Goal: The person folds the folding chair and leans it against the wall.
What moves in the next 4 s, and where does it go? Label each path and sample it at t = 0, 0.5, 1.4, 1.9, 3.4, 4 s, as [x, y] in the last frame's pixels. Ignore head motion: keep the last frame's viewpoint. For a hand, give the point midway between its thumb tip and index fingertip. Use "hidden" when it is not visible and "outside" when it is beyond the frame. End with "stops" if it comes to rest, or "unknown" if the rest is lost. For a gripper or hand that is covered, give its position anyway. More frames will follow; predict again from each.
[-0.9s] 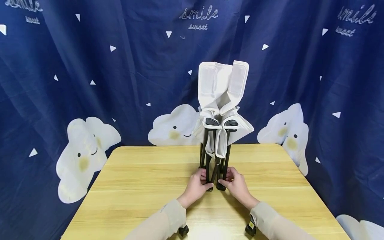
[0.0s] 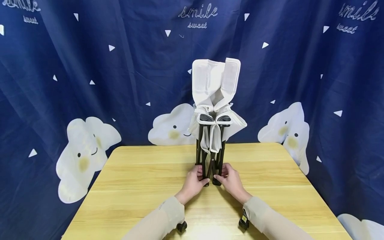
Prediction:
white folding chair with black frame: [214, 119] [211, 117] [209, 115] [207, 113] [204, 108] [204, 106]
left hand: [206, 175] [203, 171] [202, 168] [201, 165] [198, 153] [198, 149]
right hand: [216, 173] [214, 170] [212, 167] [211, 164] [208, 153] [209, 150]

